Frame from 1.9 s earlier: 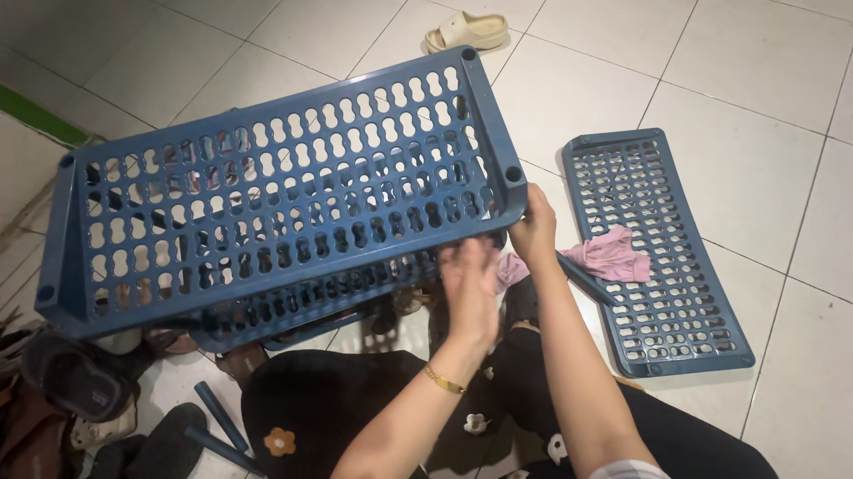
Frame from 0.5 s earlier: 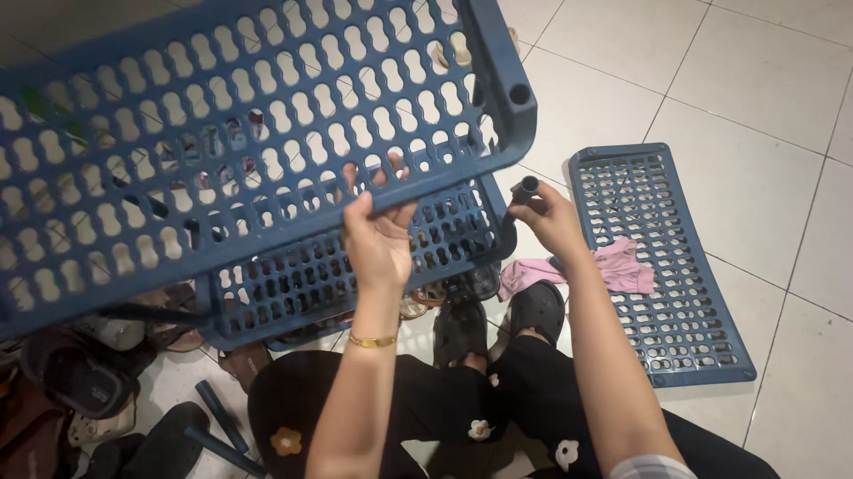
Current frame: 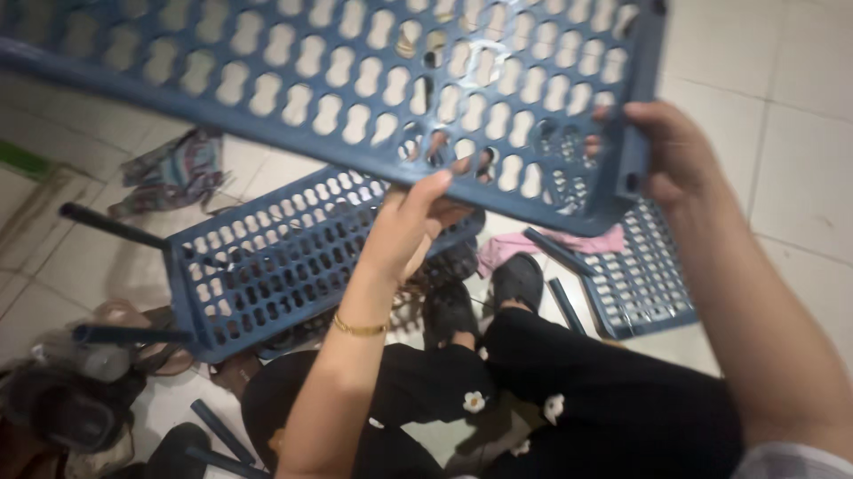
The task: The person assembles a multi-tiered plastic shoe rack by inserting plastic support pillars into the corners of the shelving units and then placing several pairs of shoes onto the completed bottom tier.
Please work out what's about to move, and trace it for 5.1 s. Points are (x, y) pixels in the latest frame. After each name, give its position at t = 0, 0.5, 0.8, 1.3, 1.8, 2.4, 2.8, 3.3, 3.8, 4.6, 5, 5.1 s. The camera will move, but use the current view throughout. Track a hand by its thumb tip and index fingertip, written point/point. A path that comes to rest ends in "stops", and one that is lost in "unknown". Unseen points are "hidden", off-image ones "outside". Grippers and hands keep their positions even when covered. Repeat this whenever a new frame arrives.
blue perforated plastic shelf: (373, 87) (727, 188) (740, 260) (731, 267) stops
dark blue plastic pillar: (505, 181) (520, 176) (520, 176) (520, 176) (511, 166) (507, 156) (565, 118) (582, 285) hidden hidden hidden hidden
dark blue plastic pillar: hidden (456, 95) (456, 95) (456, 95) (456, 95) (456, 95) (456, 95) (456, 95) (456, 95) (448, 76) (473, 56) (489, 61)
left hand: (431, 179)/(434, 144) (548, 262)/(531, 228) (505, 289)/(502, 257) (448, 278)/(436, 248) (455, 259)/(463, 235) (454, 262)/(466, 236) (454, 261)/(463, 240) (452, 259)/(459, 237) (442, 206)/(429, 175) (451, 214)/(437, 186) stops
right hand: (642, 109)/(614, 106) (799, 316)/(793, 307) (788, 364)/(771, 355) (639, 242)/(654, 212) (504, 160)/(508, 168) (500, 156)/(505, 169) (575, 99)/(587, 136) (565, 277)/(580, 266) (440, 120)/(474, 85) (443, 79)/(450, 90) (497, 27)/(510, 65) (509, 32)/(523, 60)

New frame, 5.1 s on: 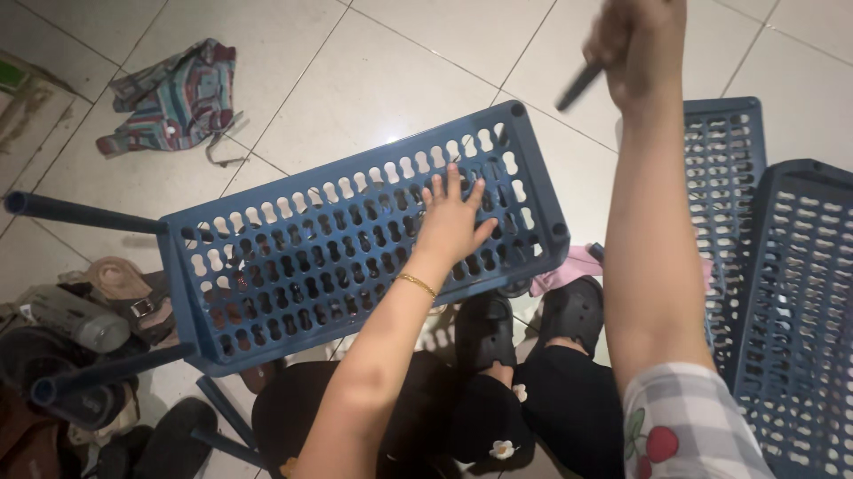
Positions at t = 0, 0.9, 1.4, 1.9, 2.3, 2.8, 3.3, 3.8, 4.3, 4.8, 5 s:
blue perforated plastic shelf: (363, 239) (384, 243) (390, 210) (439, 221) stops
dark blue plastic pillar: (113, 371) (113, 371) (290, 349) (398, 349) (405, 332) (394, 362) (346, 315) stops
dark blue plastic pillar: (84, 214) (84, 214) (84, 214) (84, 214) (84, 214) (84, 214) (84, 214) (280, 248) (272, 263) (282, 249) (277, 246)
left hand: (494, 224)/(480, 181) (172, 371)/(144, 360) (325, 346)/(297, 311) (388, 350)/(370, 313) (383, 350)/(374, 307) (384, 344)/(373, 306) (299, 292)/(262, 265) (301, 261)/(285, 235) (289, 285)/(256, 211) (299, 224)/(311, 254) (276, 217)/(298, 249)
right hand: outside/(635, 43) (471, 289)/(471, 294) (469, 226)/(475, 210) (395, 351)/(394, 320) (395, 315)/(404, 324) (385, 325)/(392, 325) (353, 321)/(368, 298) (370, 326)/(377, 293) (370, 334)/(382, 310) stops

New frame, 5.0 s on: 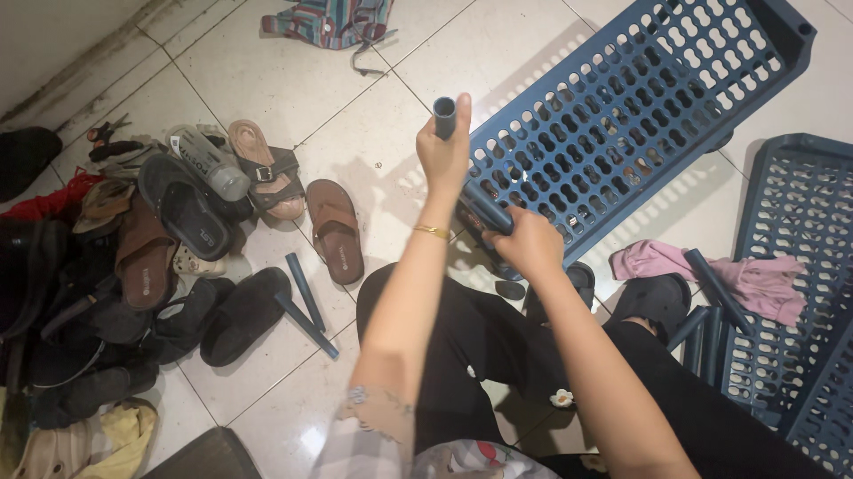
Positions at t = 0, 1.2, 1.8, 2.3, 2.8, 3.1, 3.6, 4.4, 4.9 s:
blue perforated plastic shelf: (633, 120) (633, 120) (633, 120) (633, 120) (597, 155) (591, 157) (597, 150) (588, 143) (506, 118)
dark blue plastic pillar: (488, 209) (484, 209) (659, 269) (704, 325) hidden hidden hidden hidden hidden
dark blue plastic pillar: (445, 124) (417, 118) (584, 245) (671, 355) (692, 346) stops
left hand: (457, 95)/(457, 136) (447, 124)/(417, 97) (609, 260)/(591, 225) (492, 256)/(480, 236) (515, 270)/(506, 239) (511, 255)/(498, 226) (449, 177)/(456, 184) (523, 279)/(517, 250) (365, 209)/(366, 199)
right hand: (486, 236)/(503, 219) (485, 236)/(500, 219) (640, 258)/(629, 249) (723, 347)/(724, 362) (558, 251)/(540, 260) (549, 247)/(540, 248) (555, 259)/(544, 261) (558, 255)/(546, 248) (650, 264)/(637, 259)

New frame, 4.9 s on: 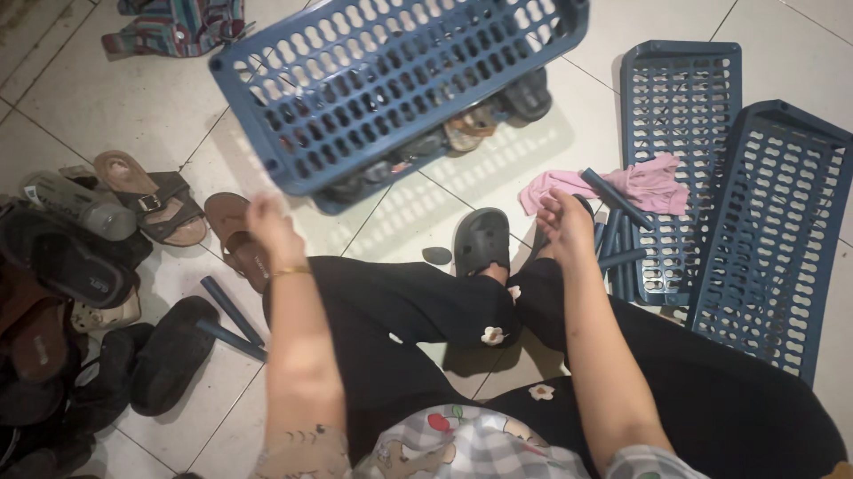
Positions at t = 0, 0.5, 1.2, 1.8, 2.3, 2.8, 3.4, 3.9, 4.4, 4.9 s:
blue perforated plastic shelf: (397, 80) (392, 73) (365, 90) (361, 86) (366, 93) (373, 81) (397, 95) (386, 105) (397, 104) (416, 79)
blue plastic shelf with sandals: (426, 153) (418, 150) (375, 187) (387, 143) stops
left hand: (276, 200)/(275, 190) (377, 128)/(398, 125) (303, 156)/(325, 160) (484, 175)/(480, 165) (484, 184)/(481, 174) (486, 185)/(484, 173) (279, 160)/(275, 154) (288, 169)/(269, 165) (300, 178)/(284, 171) (350, 182)/(332, 168)
right hand: (556, 194)/(546, 192) (554, 193)/(545, 193) (545, 158)/(543, 158) (527, 160)/(538, 147) (553, 58)/(540, 68) (539, 56)/(561, 17) (541, 150)/(545, 108) (556, 140)/(551, 116) (588, 137)/(574, 127) (521, 180)/(513, 165)

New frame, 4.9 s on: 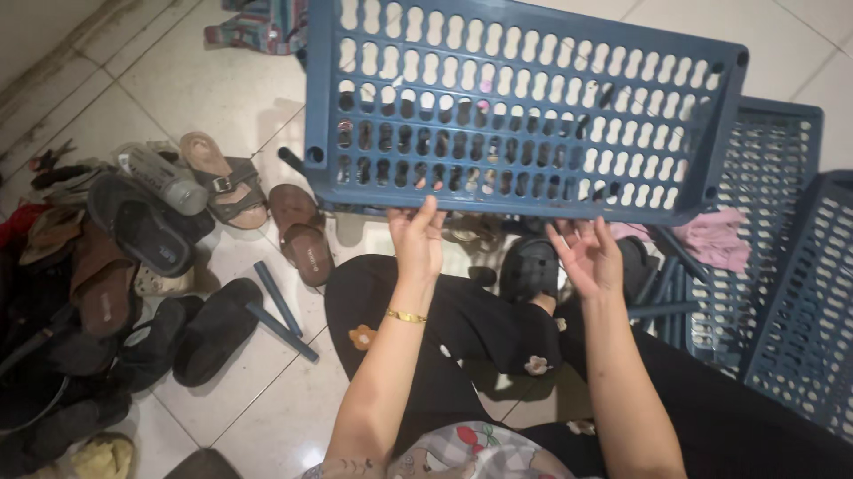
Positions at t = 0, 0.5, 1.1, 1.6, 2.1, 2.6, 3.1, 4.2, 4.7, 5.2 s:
blue perforated plastic shelf: (520, 109) (761, 143) outside outside stops
dark blue plastic pillar: hidden hidden (607, 195) (607, 195) (621, 199) (615, 191) (656, 223) hidden hidden hidden
left hand: (431, 200)/(414, 183) (542, 194)/(530, 159) (491, 232)/(495, 232) (507, 242)/(511, 240) (566, 244)/(570, 225) (559, 242)/(564, 220) (558, 246)/(563, 223) (557, 249)/(562, 225) (553, 238)/(558, 215) (556, 210)/(561, 166)
right hand: (604, 219)/(595, 202) (771, 264)/(771, 248) outside/(838, 332) (600, 223)/(627, 207) (603, 179)/(603, 199) (584, 190)/(597, 202) (630, 218)/(658, 217) (608, 90)/(626, 102) (618, 92)/(630, 90) (629, 81)/(636, 87)

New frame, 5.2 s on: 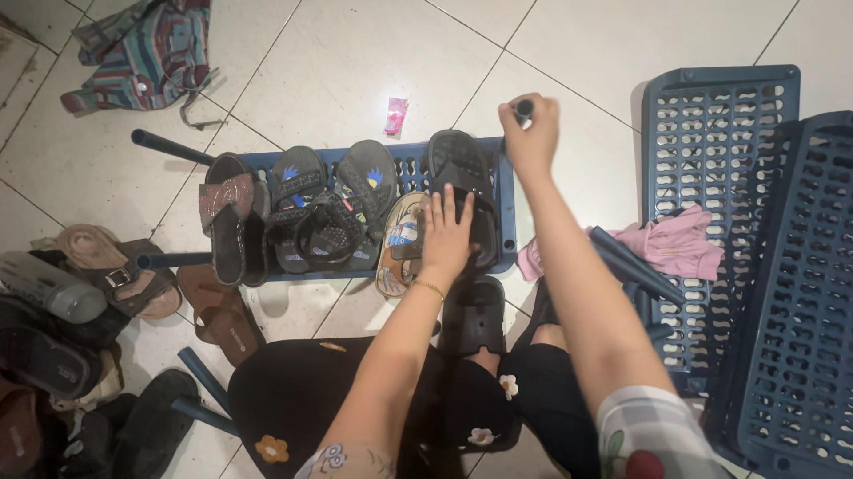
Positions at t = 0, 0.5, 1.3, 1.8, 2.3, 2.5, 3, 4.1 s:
dark blue plastic pillar: (522, 113) (504, 105) (623, 260) (613, 233) (613, 233) (613, 233) (613, 233) hidden
black sandal with brown strap: (229, 218) (229, 218) (229, 218) (229, 218) (229, 218) (229, 218) (229, 218) (249, 185)
left hand: (474, 245)/(468, 198) (463, 255)/(456, 204) (371, 277)/(372, 255) (172, 381)/(172, 344) (163, 343)/(161, 311) (205, 267)/(198, 241) (186, 240)/(131, 214) (188, 226)/(186, 207)
right hand: (506, 105)/(517, 109) (472, 108)/(496, 121) (627, 263)/(648, 247) (613, 216)/(638, 169) (616, 189)/(603, 154) (554, 177)/(540, 141) (374, 223)/(361, 192) (261, 221)/(293, 216)

